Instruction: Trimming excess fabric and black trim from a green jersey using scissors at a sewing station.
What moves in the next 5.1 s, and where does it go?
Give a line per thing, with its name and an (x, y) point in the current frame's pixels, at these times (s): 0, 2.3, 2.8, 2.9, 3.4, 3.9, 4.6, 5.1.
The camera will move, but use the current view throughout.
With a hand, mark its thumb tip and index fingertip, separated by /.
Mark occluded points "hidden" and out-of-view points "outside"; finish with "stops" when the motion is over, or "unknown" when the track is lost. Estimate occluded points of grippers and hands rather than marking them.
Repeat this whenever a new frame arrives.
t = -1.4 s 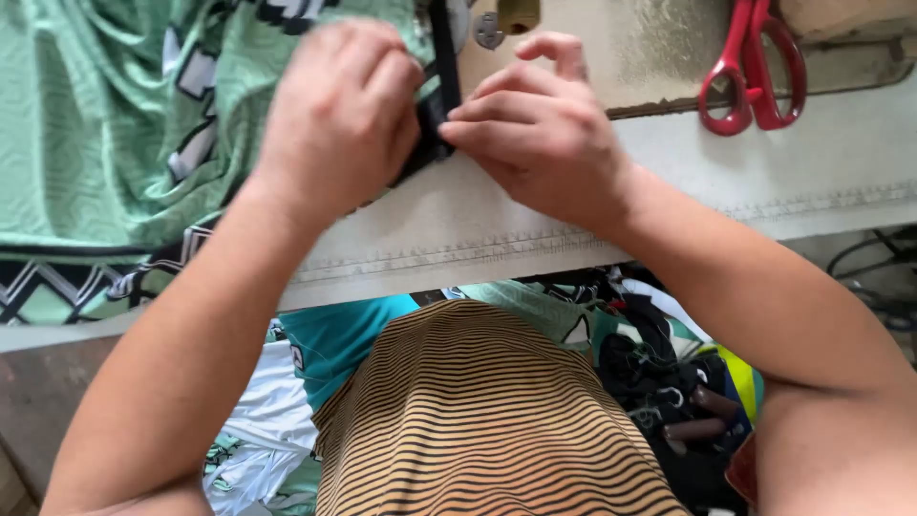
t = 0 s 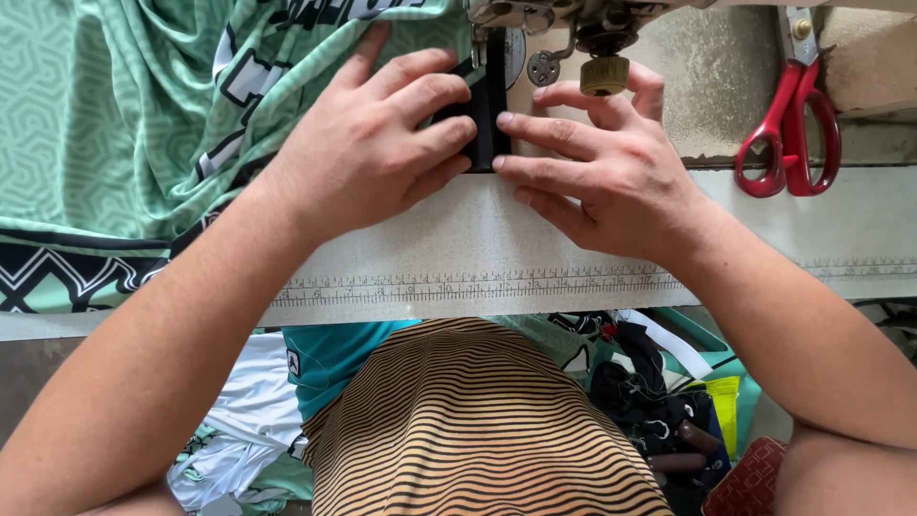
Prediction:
red-handled scissors: (795, 86) (795, 86) (795, 86) (795, 86) (795, 86) (799, 103) (515, 259) (585, 325)
green jersey with black trim and lettering: (215, 122) (23, 59) outside outside outside (35, 46) (18, 133) (98, 179)
left hand: (471, 151)/(465, 129) (461, 29)/outside outside outside outside (381, 161)/(341, 95) (331, 290)/(310, 262) (465, 219)/(390, 94)

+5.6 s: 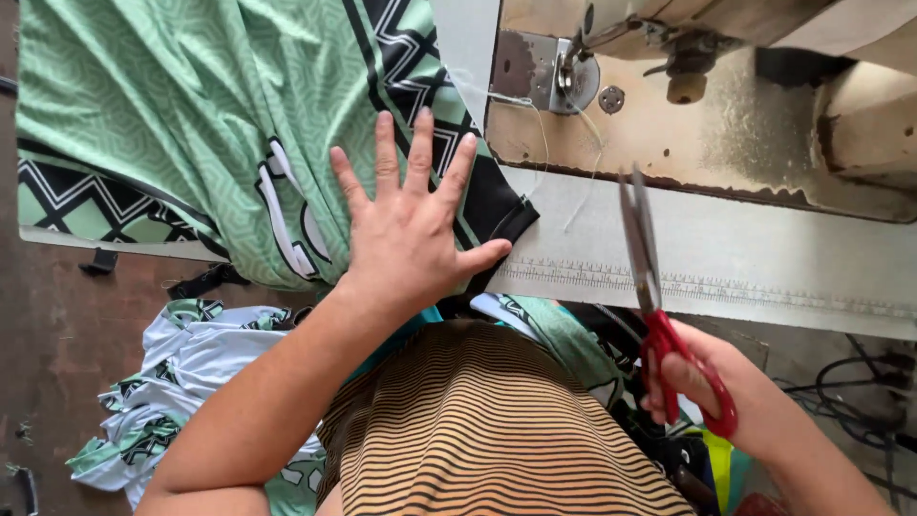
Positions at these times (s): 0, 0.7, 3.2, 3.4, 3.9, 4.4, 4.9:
red-handled scissors: (656, 318) (578, 299) (802, 126) (802, 126) (802, 126) (794, 180) (625, 312)
green jersey with black trim and lettering: (258, 136) (263, 129) (297, 93) (304, 105) (316, 98) (292, 94) (290, 95)
left hand: (510, 247)/(472, 134) (515, 247)/(476, 132) (479, 20)/(506, 21) (526, 119)/(503, 59) (505, 229)/(492, 192) (507, 217)/(514, 102) (525, 197)/(513, 124)
right hand: (665, 359)/(647, 374) (560, 351)/(609, 361) (508, 313)/(496, 313) (511, 320)/(504, 323) (790, 209)/(781, 210) (797, 225)/(793, 232) (627, 373)/(644, 380)

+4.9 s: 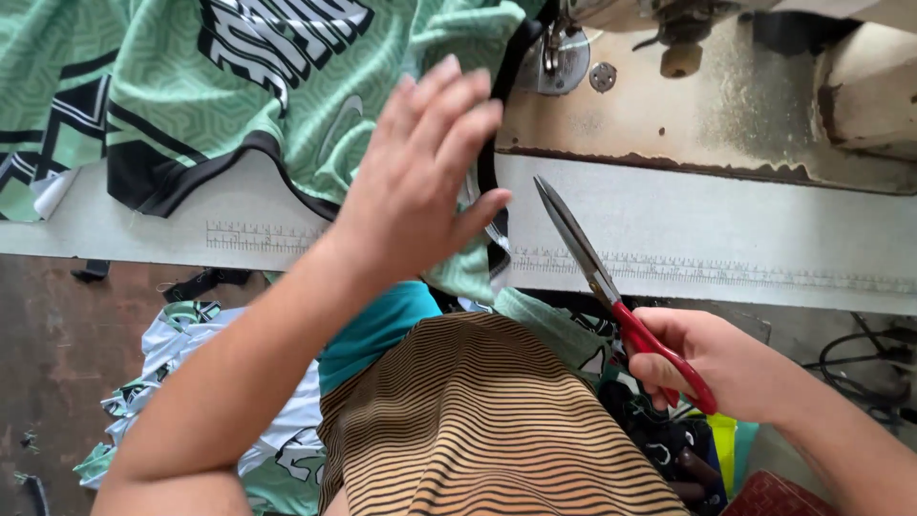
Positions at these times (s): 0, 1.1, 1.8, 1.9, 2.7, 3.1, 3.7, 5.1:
red-handled scissors: (620, 305) (641, 313) (638, 302) (638, 299) (608, 259) (594, 239) (639, 277) (561, 279)
green jersey with black trim and lettering: (258, 93) (265, 101) (254, 98) (254, 104) (255, 113) (247, 114) (262, 100) (262, 113)
left hand: (513, 190)/(497, 114) (522, 229)/(503, 115) (517, 139)/(521, 84) (556, 151)/(536, 73) (482, 248)/(463, 220) (474, 288)/(475, 305) (529, 228)/(538, 114) (537, 268)/(545, 100)
right hand: (626, 364)/(643, 371) (643, 359)/(661, 380) (648, 354)/(649, 371) (655, 353)/(648, 368) (615, 289)/(622, 323) (606, 253)/(606, 297) (633, 317)/(653, 337) (554, 330)/(563, 340)

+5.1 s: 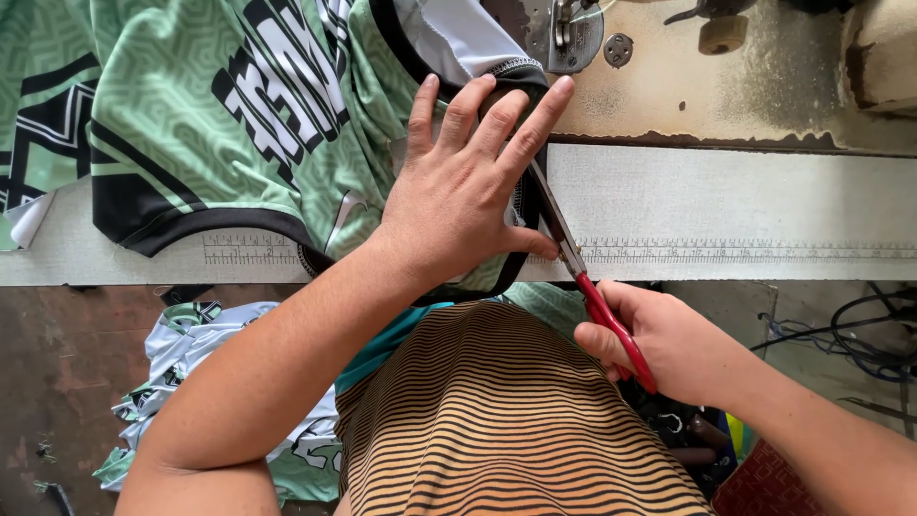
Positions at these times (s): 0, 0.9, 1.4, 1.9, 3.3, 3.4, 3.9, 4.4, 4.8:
red-handled scissors: (585, 281) (724, 300) (771, 326) (712, 339) (642, 356) (627, 340) (610, 306) (615, 304) (627, 296)
green jersey with black trim and lettering: (251, 122) (212, 104) (266, 115) (200, 120) stops
left hand: (553, 263)/(559, 89) (435, 220)/(417, 219) (542, 226)/(544, 216) (416, 119)/(433, 105) (553, 251)/(536, 185) (557, 252)/(538, 185) (558, 248)/(539, 184) (559, 246)/(540, 184) (564, 266)/(549, 205)
right hand: (574, 327)/(582, 336) (720, 346)/(705, 357) (766, 371)/(732, 378) (723, 381)/(686, 384) (627, 394)/(632, 404) (610, 381)/(595, 360) (589, 349)/(612, 358) (602, 356)/(629, 368) (624, 345)/(641, 354)

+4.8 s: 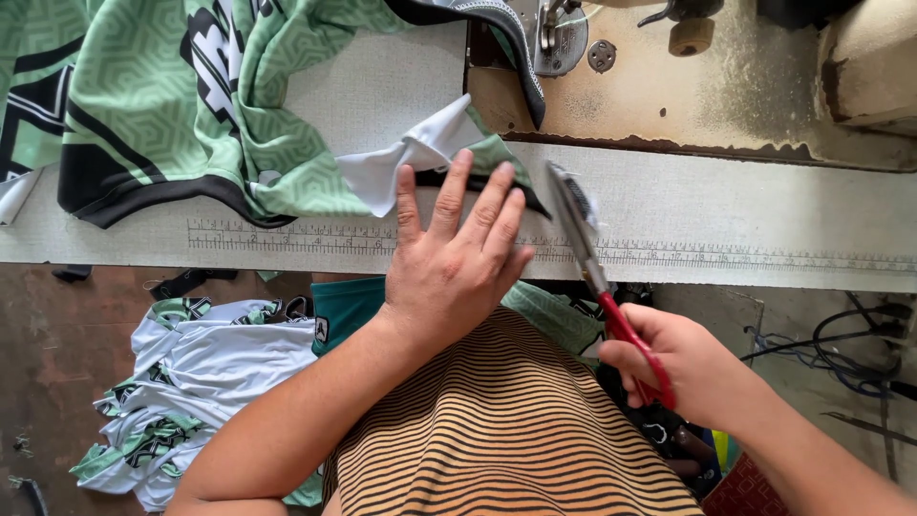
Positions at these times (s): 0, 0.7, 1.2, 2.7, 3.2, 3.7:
red-handled scissors: (603, 294) (807, 143) stops
green jersey with black trim and lettering: (193, 107) (59, 82) hidden hidden hidden hidden
green jersey with white number 2: hidden hidden (353, 341) (428, 124) (501, 75) (396, 177)
left hand: (542, 263)/(528, 202) (175, 109)/(122, 97) (499, 339)/(484, 338) (375, 142)/outside (74, 145)/(95, 43) unknown
right hand: (603, 346)/(619, 355) (771, 221)/(807, 183) (583, 345)/(586, 337) (779, 278)/(766, 261) (879, 268)/(840, 279) (641, 423)/(626, 370)

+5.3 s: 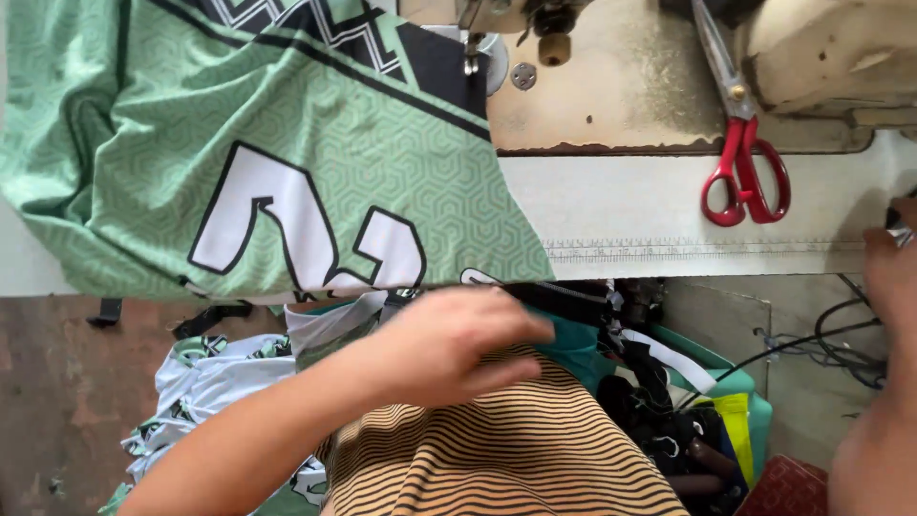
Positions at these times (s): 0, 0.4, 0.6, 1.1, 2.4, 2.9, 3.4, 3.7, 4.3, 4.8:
long black fabric strip: (559, 298) (550, 301) (546, 298) (562, 311) (487, 134) (497, 216) (507, 302) (459, 435) (559, 418) (579, 288)
left hand: (530, 357)/(538, 325) (518, 302)/(511, 289) (513, 287)/(504, 299) (467, 345)/(477, 299) (243, 207)/(231, 183) unknown
right hand: (875, 223)/(870, 205) (857, 223)/(860, 203) (838, 239)/(830, 224) (664, 319)/(655, 306) unknown

